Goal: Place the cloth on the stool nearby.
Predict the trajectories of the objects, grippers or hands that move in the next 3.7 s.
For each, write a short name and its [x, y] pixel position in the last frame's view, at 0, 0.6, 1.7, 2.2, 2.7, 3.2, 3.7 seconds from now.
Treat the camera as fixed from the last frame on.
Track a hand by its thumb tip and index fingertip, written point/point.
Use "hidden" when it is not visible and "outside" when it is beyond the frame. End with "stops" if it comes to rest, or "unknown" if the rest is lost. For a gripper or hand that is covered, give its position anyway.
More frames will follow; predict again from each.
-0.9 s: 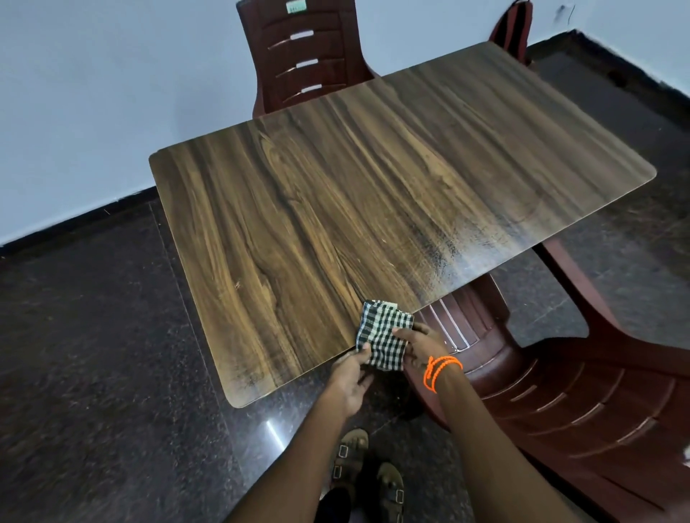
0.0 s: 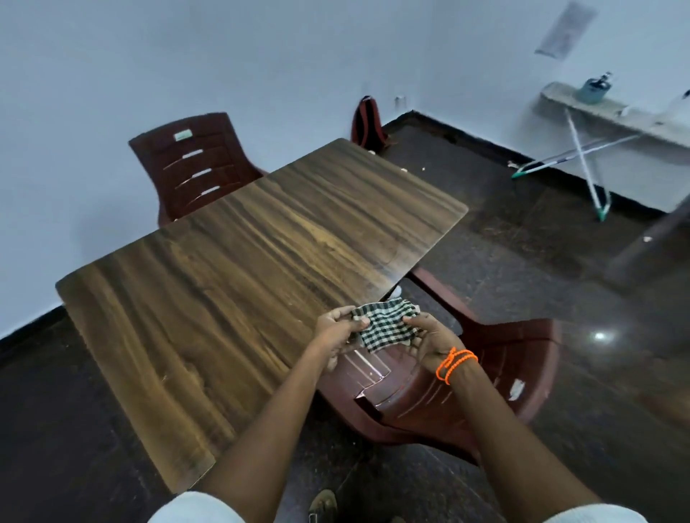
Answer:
black and white checkered cloth: [386, 325] [579, 315] [618, 204] [574, 165] [517, 131] [463, 120] [412, 139]
left hand: [369, 322]/[361, 312] [556, 309]/[542, 297] [604, 197]/[595, 197] [562, 162]/[558, 161] [506, 130]/[504, 130] [455, 119]/[448, 124] [409, 136]/[400, 143]
right hand: [401, 324]/[407, 317] [603, 320]/[617, 317] [631, 208]/[635, 201] [584, 165]/[585, 159] [526, 130]/[525, 126] [469, 117]/[470, 113] [419, 138]/[416, 138]

